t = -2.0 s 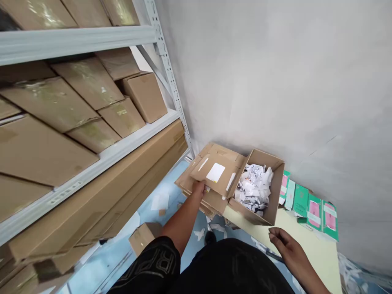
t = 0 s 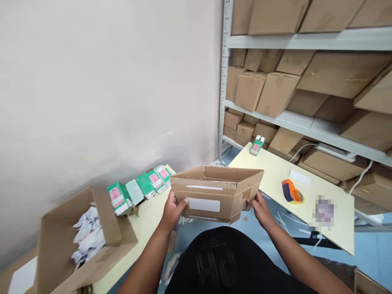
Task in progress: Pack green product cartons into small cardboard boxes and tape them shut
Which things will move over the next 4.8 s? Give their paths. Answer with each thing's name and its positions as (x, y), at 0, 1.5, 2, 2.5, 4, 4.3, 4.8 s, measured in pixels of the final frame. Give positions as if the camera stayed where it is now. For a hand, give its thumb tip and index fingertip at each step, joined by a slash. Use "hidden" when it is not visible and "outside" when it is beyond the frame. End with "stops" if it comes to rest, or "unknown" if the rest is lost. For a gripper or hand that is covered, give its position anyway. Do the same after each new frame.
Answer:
small cardboard box: (216, 194) (271, 154) (271, 157) (268, 162) (263, 160) stops
orange and blue tape dispenser: (292, 191) (292, 191) (292, 191) (287, 188) (266, 165) stops
left hand: (187, 198)/(182, 187) (258, 152)/(257, 142) (259, 157)/(261, 151) (256, 157)/(260, 159) (260, 149)/(261, 153) (260, 148)/(261, 152) (264, 155)/(264, 154)
right hand: (249, 200)/(246, 192) (285, 161)/(283, 163) (292, 166)/(288, 166) (287, 177)/(288, 177) (271, 150)/(277, 160) (271, 149)/(276, 159) (274, 148)/(276, 158)

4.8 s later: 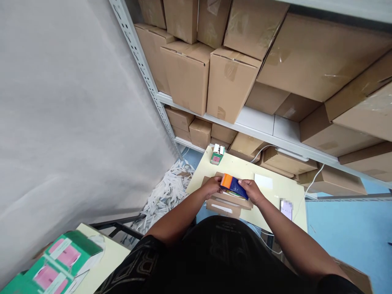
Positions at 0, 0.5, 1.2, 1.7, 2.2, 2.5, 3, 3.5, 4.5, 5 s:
small cardboard box: (227, 202) (227, 202) (227, 202) (227, 202) (227, 202) (227, 202) (227, 202) (233, 202) (236, 202) (238, 198)
orange and blue tape dispenser: (233, 186) (235, 187) (234, 189) (234, 188) (234, 187) (236, 186) (236, 185) (236, 189) (237, 190) (262, 198)
left hand: (228, 188)/(227, 185) (230, 186)/(229, 184) (230, 191)/(230, 187) (226, 182)/(228, 185) (227, 182)/(226, 183) (218, 177)/(218, 178) (222, 180)/(220, 178) (215, 181)/(215, 182) (228, 198)/(232, 179) (227, 197)/(231, 179)
right hand: (238, 180)/(242, 190) (239, 179)/(241, 188) (238, 181)/(238, 189) (238, 181)/(240, 190) (237, 180)/(239, 189) (239, 179)/(241, 188) (238, 181)/(241, 189) (236, 187)/(243, 192) (238, 187)/(243, 194) (263, 195)/(271, 202)

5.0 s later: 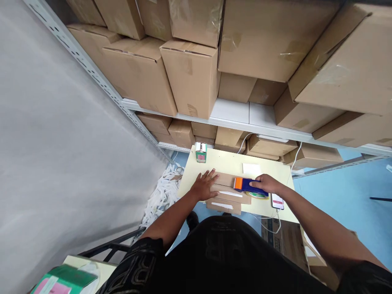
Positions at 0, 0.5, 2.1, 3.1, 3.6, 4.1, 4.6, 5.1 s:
small cardboard box: (227, 193) (231, 191) (230, 193) (229, 190) (228, 189) (230, 198) (232, 196) (235, 197)
orange and blue tape dispenser: (251, 187) (281, 198) (258, 191) stops
left hand: (217, 194)/(219, 175) (217, 194)/(218, 175) (213, 186)/(214, 181) (211, 186)/(212, 180) (205, 186)/(205, 185) (210, 200)/(211, 193) (213, 193)/(211, 199) (214, 195)/(214, 203)
right hand: (249, 185)/(258, 190) (278, 192)/(287, 200) (253, 192)/(249, 192) unknown

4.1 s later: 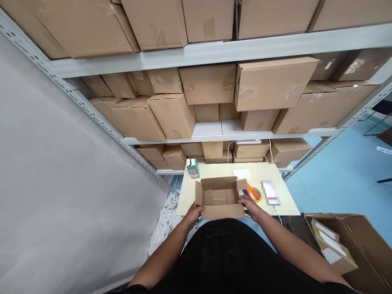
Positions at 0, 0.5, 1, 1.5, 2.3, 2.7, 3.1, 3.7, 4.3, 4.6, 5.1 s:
small cardboard box: (220, 198) (221, 197) (223, 198) (215, 213) outside outside outside outside outside outside outside
left hand: (205, 206)/(206, 200) (207, 199)/(208, 206) (208, 200)/(211, 210) (195, 234)/(198, 227) outside unknown
right hand: (240, 199)/(238, 199) (240, 198)/(239, 200) (241, 197)/(240, 199) (233, 205)/(230, 204) (164, 273)/(169, 269) outside outside outside outside outside outside

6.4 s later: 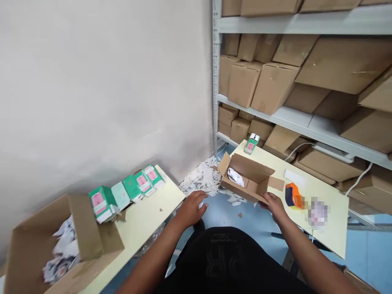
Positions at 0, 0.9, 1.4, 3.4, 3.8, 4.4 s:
small cardboard box: (246, 178) (255, 163) (255, 163) (256, 161) (256, 168) (212, 182)
green product carton: (252, 144) (252, 144) (250, 143) (255, 159) (255, 164) (208, 177)
crumpled white paper wad: (236, 176) (246, 163) (246, 163) hidden hidden hidden
left hand: (206, 204)/(209, 197) (244, 131)/(244, 131) (259, 139)/(255, 133) (241, 159)/(241, 161) (240, 165)/(239, 167) (194, 195)/(195, 191)
right hand: (261, 193)/(260, 195) (277, 176)/(275, 180) (286, 181)/(282, 182) (271, 167)/(269, 173) (272, 175)/(271, 181) (228, 176)/(232, 181)

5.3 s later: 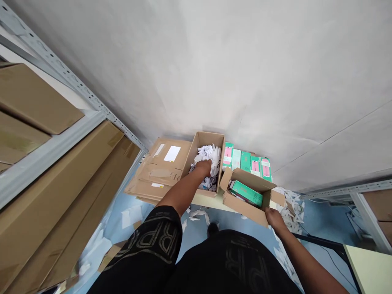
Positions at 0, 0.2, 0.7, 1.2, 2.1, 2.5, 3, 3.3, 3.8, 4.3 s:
small cardboard box: (249, 196) (246, 195) (246, 194) (246, 195) (257, 201) (293, 223) outside outside outside outside
green product carton: (246, 193) (245, 191) (244, 191) (244, 191) (257, 195) (289, 218) outside outside outside outside
small crumpled white paper: hidden hidden hidden (228, 171) (247, 199) (280, 219) hidden hidden hidden outside
left hand: (211, 178)/(210, 164) (212, 176)/(209, 170) (208, 169)/(208, 167) (222, 172)/(224, 168) (234, 197)/(230, 189) (275, 207)/(272, 202) (387, 279)/(370, 272) outside outside outside
right hand: (266, 207)/(263, 216) (264, 205)/(262, 213) (263, 205)/(261, 211) (261, 205)/(260, 211) (276, 216)/(273, 222) (313, 253)/(305, 257) outside outside outside outside

